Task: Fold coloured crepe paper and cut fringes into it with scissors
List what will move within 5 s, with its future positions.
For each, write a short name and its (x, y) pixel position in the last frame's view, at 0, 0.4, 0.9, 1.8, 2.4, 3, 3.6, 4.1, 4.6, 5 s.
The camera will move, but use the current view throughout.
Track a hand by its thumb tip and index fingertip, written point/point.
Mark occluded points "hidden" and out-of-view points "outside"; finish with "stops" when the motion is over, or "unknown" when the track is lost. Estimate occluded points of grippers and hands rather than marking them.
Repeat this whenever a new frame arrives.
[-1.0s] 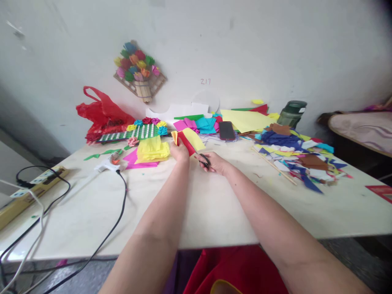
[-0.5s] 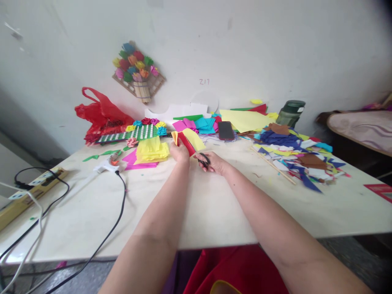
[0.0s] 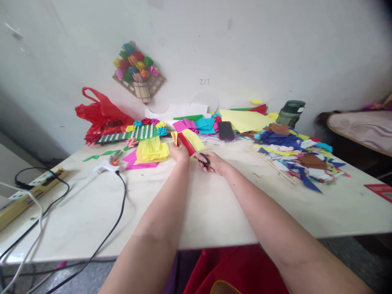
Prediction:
black-handled scissors: (202, 160) (202, 160) (202, 160) (203, 158) (202, 158) (202, 158) (203, 159) (202, 153) (218, 154) (212, 155)
right hand: (195, 155)/(197, 161) (194, 157)/(198, 161) (195, 156)/(198, 161) (197, 151)/(201, 160) (196, 153)/(200, 160) (195, 153)/(199, 160) (193, 155)/(200, 160) (201, 149)/(201, 159) (219, 150)/(215, 159) (210, 150)/(211, 159)

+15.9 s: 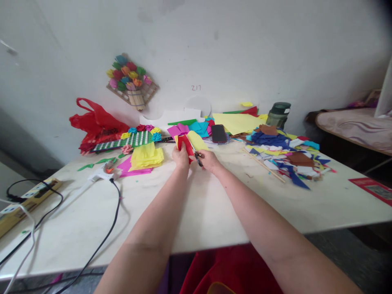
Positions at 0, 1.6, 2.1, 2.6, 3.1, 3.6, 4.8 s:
right hand: (192, 158)/(194, 159) (192, 153)/(196, 158) (196, 152)/(199, 157) (196, 150)/(199, 158) stops

